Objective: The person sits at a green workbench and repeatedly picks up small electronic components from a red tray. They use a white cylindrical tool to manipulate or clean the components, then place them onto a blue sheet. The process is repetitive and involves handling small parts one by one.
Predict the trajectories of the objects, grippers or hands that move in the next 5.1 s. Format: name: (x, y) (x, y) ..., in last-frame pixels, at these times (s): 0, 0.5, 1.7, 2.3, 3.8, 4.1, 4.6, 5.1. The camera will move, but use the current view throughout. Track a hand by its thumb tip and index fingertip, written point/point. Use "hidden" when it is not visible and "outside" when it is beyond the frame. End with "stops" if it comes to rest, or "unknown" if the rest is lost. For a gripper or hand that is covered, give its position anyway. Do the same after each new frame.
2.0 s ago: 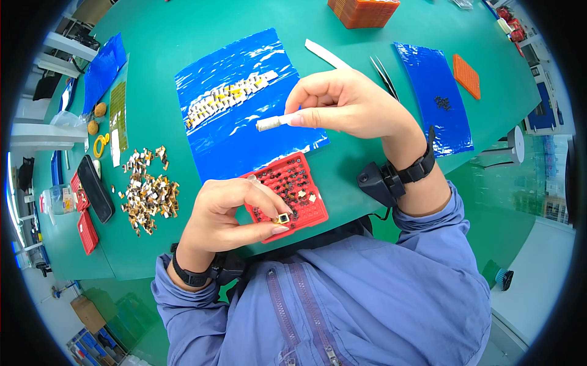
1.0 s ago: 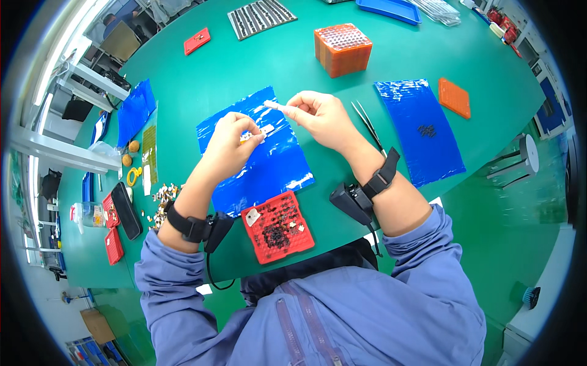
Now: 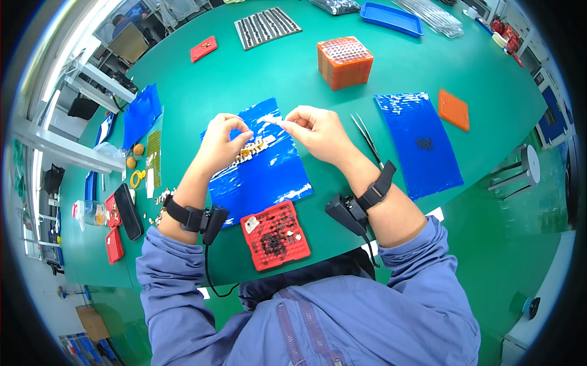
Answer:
white cylindrical tool: (281, 123) (283, 123) (288, 124) (288, 124) (278, 142) (274, 181) (264, 204) (268, 205)
small gold electronic component: hidden hidden hidden hidden hidden (190, 234) (242, 212) (244, 221)
left hand: (249, 135)/(243, 132) (213, 177)/(209, 174) (219, 200)/(221, 181) (217, 200)/(216, 185) (182, 219)/(179, 217) (189, 229)/(188, 225) (233, 208)/(235, 205) (235, 217)/(237, 214)
right hand: (281, 126)/(289, 127) (287, 127)/(291, 128) (290, 126)/(295, 127) (290, 127)/(296, 127) (282, 146)/(286, 143) (274, 189)/(274, 181) (266, 204)/(268, 204) (267, 209)/(268, 206)

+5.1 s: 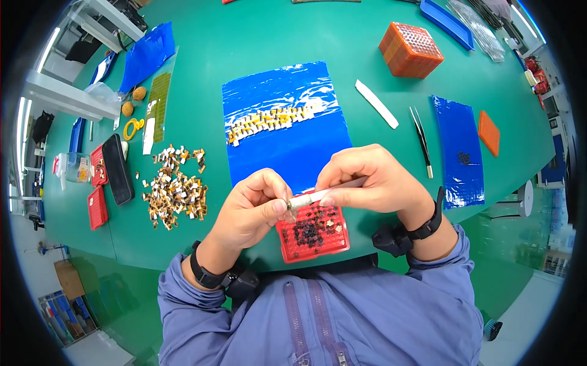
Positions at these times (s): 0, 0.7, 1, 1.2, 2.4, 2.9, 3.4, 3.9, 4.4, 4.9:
white cylindrical tool: (325, 193) (328, 204) (332, 203) (335, 203) (336, 173) (330, 150) (327, 151) stops
small gold electronic component: (290, 210) (295, 219) (298, 219) (303, 221) (288, 223) (302, 222) (301, 225) (302, 233) (234, 139) (237, 136)
left hand: (280, 203)/(279, 198) (285, 215)/(285, 210) (290, 217)/(289, 211) (297, 218)/(290, 213) (285, 221)/(280, 214) (293, 226)/(295, 226) (291, 234)/(296, 231) (292, 237)/(296, 235) (233, 141)/(229, 137) (235, 137)/(232, 132)
right hand: (324, 199)/(322, 194) (329, 212)/(334, 205) (335, 199)/(335, 200) (338, 205)/(337, 200) (341, 179)/(341, 171) (333, 156)/(335, 152) (331, 157)/(334, 152) (332, 155)/(333, 150) stops

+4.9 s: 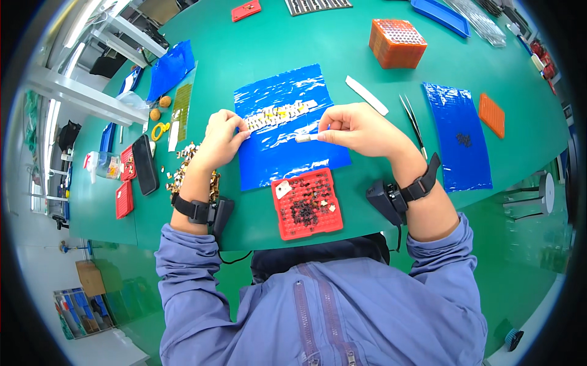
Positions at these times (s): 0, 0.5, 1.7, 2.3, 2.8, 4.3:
white cylindrical tool: (316, 136) (318, 136) (317, 143) (314, 154) (310, 165) (314, 176)
small gold electronic component: hidden hidden hidden (235, 171) (244, 181) (286, 190)
left hand: (246, 135)/(243, 130) (243, 131)/(240, 122) (212, 169)/(207, 168) (231, 172)/(228, 165) (242, 176)/(244, 174) (279, 184)/(280, 183)
right hand: (320, 140)/(325, 135) (322, 138)/(326, 135) (322, 143)/(327, 141) (320, 154)/(323, 150) (311, 172)/(311, 167) (314, 180)/(314, 177)

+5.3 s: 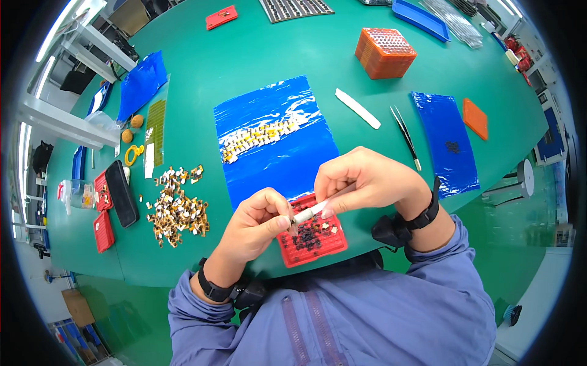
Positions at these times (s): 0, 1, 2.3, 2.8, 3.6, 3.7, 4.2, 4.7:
white cylindrical tool: (323, 205) (320, 175) (314, 150) (313, 164) (313, 168) (312, 167) (310, 172) (310, 172)
small gold electronic component: (293, 225) (286, 215) (227, 152) hidden hidden hidden hidden hidden
small gold electronic component: hidden hidden hidden hidden hidden hidden (175, 215) (230, 199)
left hand: (285, 217)/(280, 215) (279, 213)/(277, 211) (222, 147)/(216, 133) (202, 228)/(196, 219) (177, 213)/(179, 205) (178, 214)/(179, 205) (170, 221)/(174, 213) (215, 202)/(228, 201)
right hand: (326, 214)/(326, 205) (324, 183)/(327, 174) (318, 156)/(321, 151) (318, 169)/(323, 165) (316, 172)/(323, 169) (316, 171)/(323, 168) (313, 176)/(320, 173) (313, 175)/(320, 173)

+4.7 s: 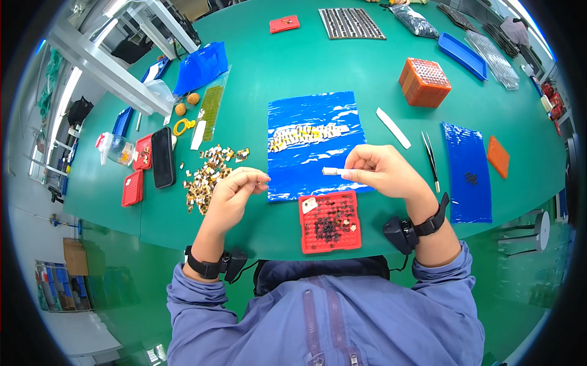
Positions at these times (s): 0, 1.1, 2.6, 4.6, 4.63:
white cylindrical tool: (343, 172) (338, 189) (340, 195) (343, 168) (342, 168)
small gold electronic component: (268, 181) (314, 194) hidden (273, 141) (272, 141)
left hand: (254, 181)/(266, 182) (305, 187)/(303, 183) unknown
right hand: (345, 175)/(352, 175) (342, 184)/(340, 191) (345, 199)/(343, 193) (347, 172)/(350, 167) (346, 171)/(350, 167)

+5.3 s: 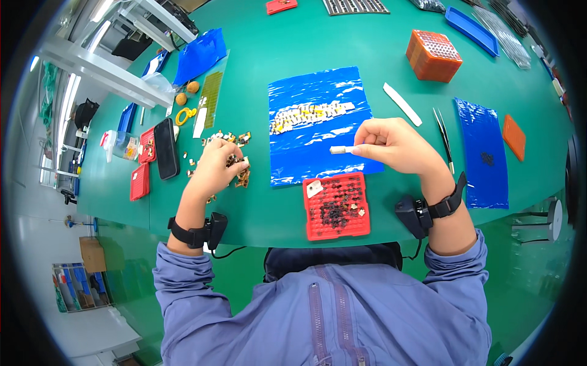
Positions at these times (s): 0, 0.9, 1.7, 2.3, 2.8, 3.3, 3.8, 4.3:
white cylindrical tool: (351, 149) (347, 168) (349, 173) (348, 170) (349, 174) (350, 175) (348, 182) (352, 168)
small gold electronic component: hidden (304, 181) (315, 183) (314, 180) (314, 183) (314, 185) (318, 192) (319, 213)
left hand: (243, 164)/(237, 155) (295, 184)/(297, 176) (309, 178)/(307, 173) (306, 174)/(305, 173) (307, 179)/(306, 176) (309, 181)/(305, 178) (312, 186)/(308, 183) (317, 221)/(308, 208)
right hand: (355, 152)/(362, 149) (351, 172)/(352, 172) (349, 179)/(351, 173) (347, 171)/(349, 170) (347, 182)/(350, 174) (350, 178)/(351, 173) (353, 184)/(355, 177) (357, 173)/(360, 166)

